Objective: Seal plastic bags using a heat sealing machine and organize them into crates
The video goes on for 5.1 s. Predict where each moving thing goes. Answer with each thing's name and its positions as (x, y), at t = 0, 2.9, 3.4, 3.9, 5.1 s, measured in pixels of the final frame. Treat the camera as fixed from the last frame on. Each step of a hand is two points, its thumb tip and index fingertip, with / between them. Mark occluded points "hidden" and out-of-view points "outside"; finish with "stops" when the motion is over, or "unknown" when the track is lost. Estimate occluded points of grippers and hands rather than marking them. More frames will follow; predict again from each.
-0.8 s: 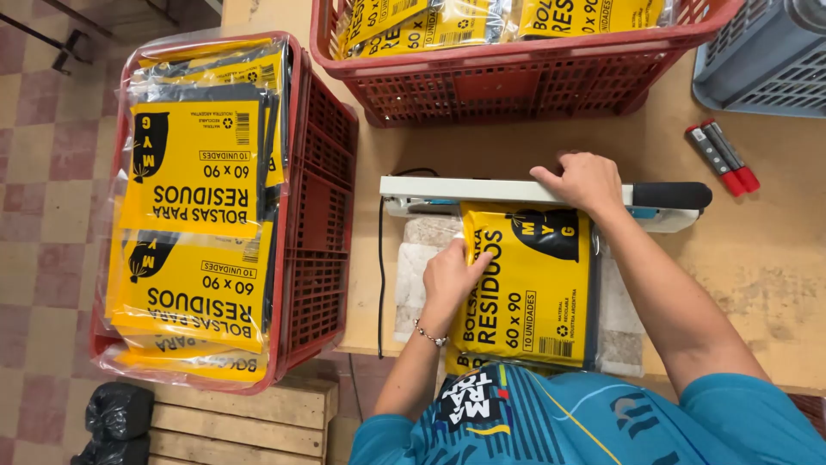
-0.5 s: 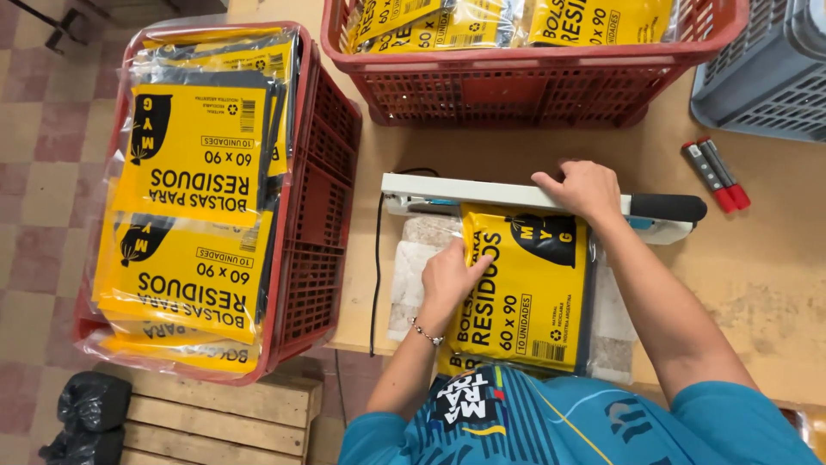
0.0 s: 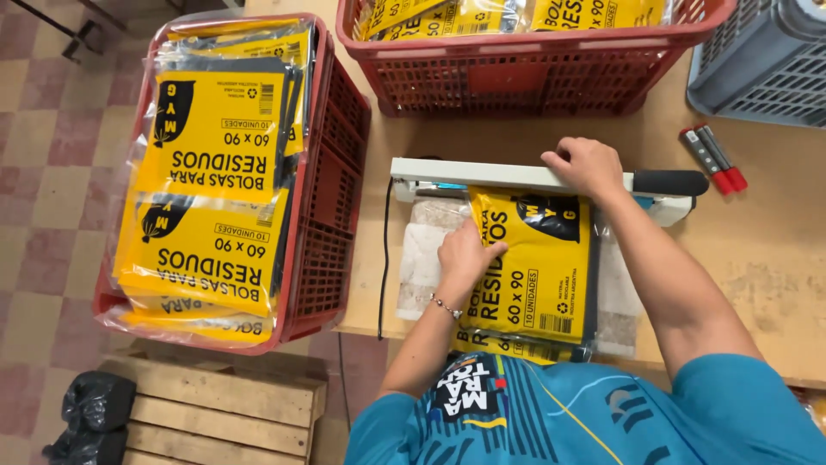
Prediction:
white heat sealer with lever arm: (545, 177) (546, 151) stops
yellow pack of trash bags: (516, 347) (516, 347) (516, 347) (516, 347) (521, 254)
left hand: (506, 247)/(475, 238) (166, 241)/(147, 198) unknown

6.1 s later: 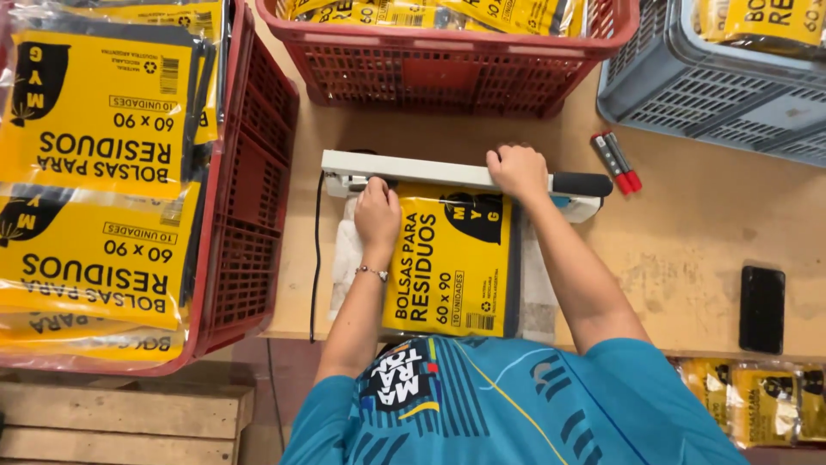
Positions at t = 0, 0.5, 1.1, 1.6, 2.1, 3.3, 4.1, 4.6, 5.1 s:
white heat sealer with lever arm: (465, 174) (462, 175) (461, 174) (463, 172) (488, 156) stops
yellow pack of trash bags: (452, 261) (452, 257) (451, 257) (454, 261) (460, 261) outside hidden hidden hidden
yellow pack of trash bags: (101, 114) (101, 114) (101, 114) (101, 114) (101, 114) (114, 100) (426, 245) (453, 276) (450, 268)
yellow pack of trash bags: hidden hidden hidden hidden hidden hidden (480, 313) (462, 325) (447, 336)
left hand: (391, 193)/(386, 194) (403, 199)/(389, 190) (406, 217)/(385, 199) (426, 236)/(391, 213) (428, 235)/(417, 240) (163, 123)/(152, 103) (419, 325)/(422, 324) (395, 257)/(372, 226) (390, 212)/(386, 215)
right hand: (486, 153)/(501, 161) (489, 155)/(496, 161) (490, 154)/(497, 161) (492, 150)/(493, 155) (515, 219)/(519, 214) (447, 118)/(444, 119) (466, 236)/(453, 230) (521, 244)/(530, 228) (513, 209)/(523, 201)

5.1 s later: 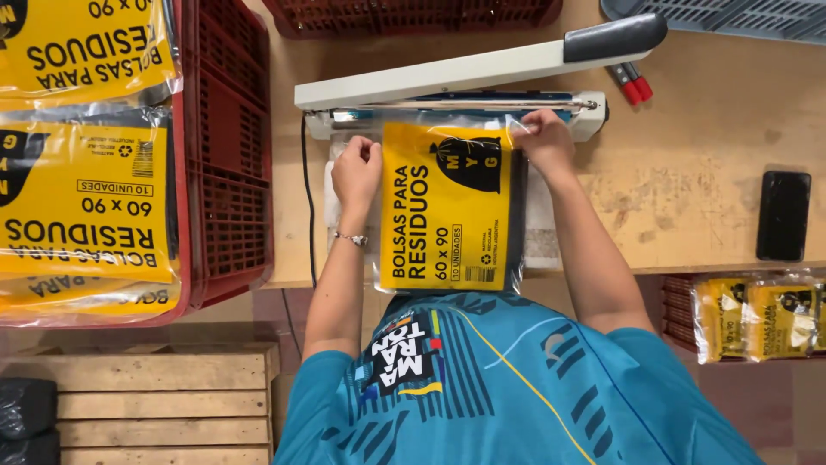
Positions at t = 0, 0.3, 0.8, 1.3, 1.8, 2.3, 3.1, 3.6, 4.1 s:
white heat sealer with lever arm: (478, 70) (478, 70) (478, 70) (455, 92) (451, 95) (452, 94) (456, 89) (466, 74) (466, 74)
yellow pack of trash bags: (449, 204) (447, 196) (447, 192) (448, 191) (448, 193) (448, 192) (457, 191) (433, 199) (358, 102)
left hand: (379, 148)/(374, 151) (378, 139)/(372, 144) (370, 130)/(371, 136) (369, 121)/(370, 133) (389, 159)/(381, 173) (404, 167)/(392, 183) (427, 181)/(400, 179) (394, 206)/(388, 216) (259, 229)/(282, 154)
right hand: (511, 133)/(522, 122) (519, 114)/(535, 97) (491, 95)/(497, 107) (475, 61)/(497, 79) (472, 73)/(494, 86) (475, 76)/(495, 87) (488, 53)/(489, 49) (476, 179)/(497, 147) (407, 142)/(419, 131)

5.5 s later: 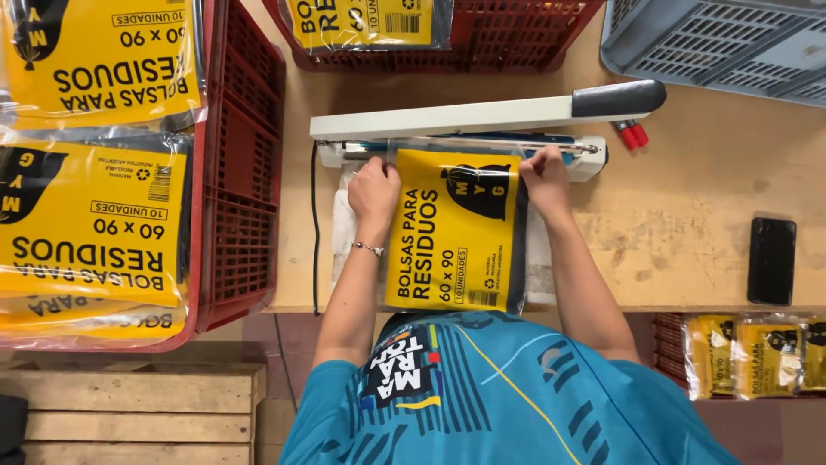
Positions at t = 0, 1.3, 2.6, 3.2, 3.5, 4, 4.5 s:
white heat sealer with lever arm: (485, 115) (464, 132) (467, 134) (484, 117) stops
yellow pack of trash bags: (457, 229) (454, 226) (454, 226) (457, 225) (464, 227) (462, 227) outside
left hand: (390, 167)/(385, 173) (368, 120)/(360, 135) outside (418, 200)/(385, 192) (419, 188)/(421, 198) (401, 244)/(409, 257) (237, 156)/(214, 151)
right hand: (523, 164)/(530, 163) (484, 111)/(502, 123) (488, 108)/(502, 124) (500, 172)/(504, 169) (503, 234)/(520, 211) (485, 221)/(481, 205) outside

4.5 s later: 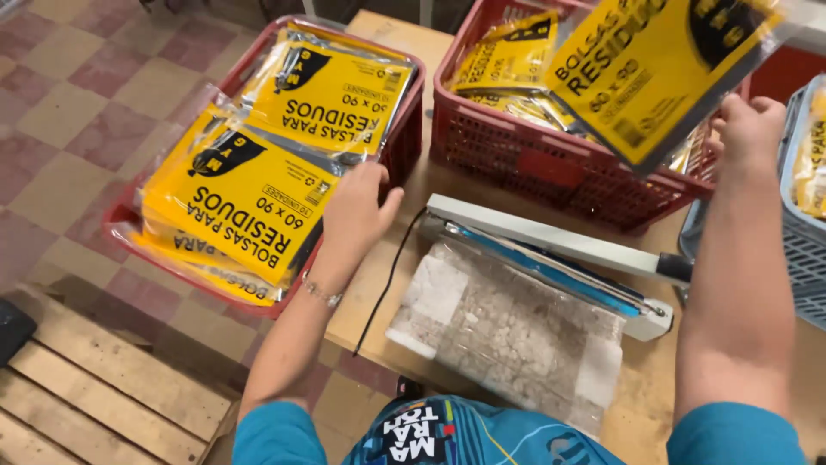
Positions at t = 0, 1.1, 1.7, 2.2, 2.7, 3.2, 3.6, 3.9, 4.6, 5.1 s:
white heat sealer with lever arm: (568, 243) (568, 243) (568, 243) (568, 243) (555, 254) (541, 259) (541, 259) (544, 259) (576, 250) (576, 250)
yellow pack of trash bags: (661, 67) (644, 130) stops
yellow pack of trash bags: (329, 93) (508, 305) (518, 345) (508, 330) (505, 330) (507, 332) (506, 331) (512, 330) (507, 329) (496, 315)
left hand: (397, 193)/(384, 184) (481, 377)/(480, 374) (478, 276)/(474, 277) (479, 252)/(466, 257) (478, 249)/(467, 255) (489, 276)/(470, 277) (489, 274)/(475, 280) (513, 291)/(488, 283) (487, 298)/(477, 299) (461, 299)/(457, 294)
right hand: (727, 105)/(746, 101) (537, 283)/(516, 272) (594, 312)/(586, 309) (596, 294)/(602, 299) (574, 236)/(585, 249) (569, 249)/(575, 262) (571, 249)/(574, 262) (573, 252)/(576, 264) (587, 275)/(586, 275) (520, 328)/(526, 322)

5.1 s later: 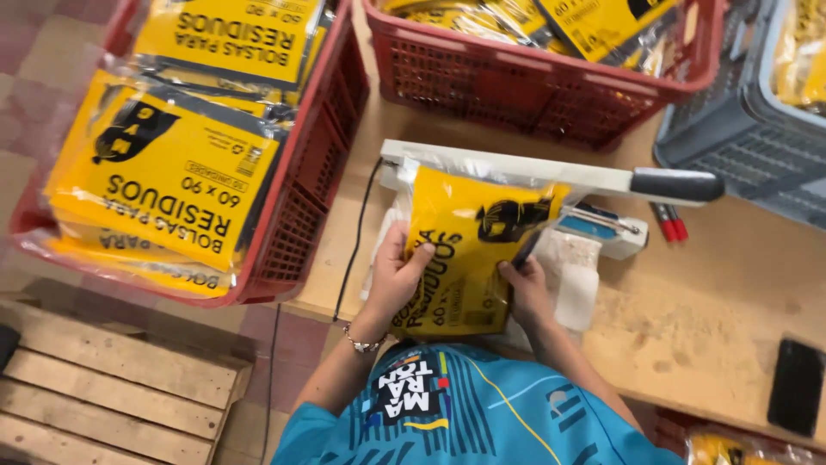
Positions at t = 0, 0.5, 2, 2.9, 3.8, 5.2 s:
white heat sealer with lever arm: (549, 173) (549, 173) (549, 173) (549, 173) (513, 187) (532, 179)
yellow pack of trash bags: (471, 252) outside hidden hidden hidden hidden
yellow pack of trash bags: (232, 32) (231, 17) (455, 269) (493, 262) stops
yellow pack of trash bags: hidden hidden (217, 50) (217, 50) (217, 50) (242, 32)
left hand: (427, 245)/(422, 240) (303, 64)/(296, 54) (400, 229)/(379, 211) (447, 189)/(437, 187) (439, 176)/(430, 181) (195, 16)/(198, 10)
right hand: (497, 261)/(503, 254) outside (498, 244)/(506, 233) (578, 229)/(582, 223) (539, 173)/(541, 183) (561, 167)/(552, 164)

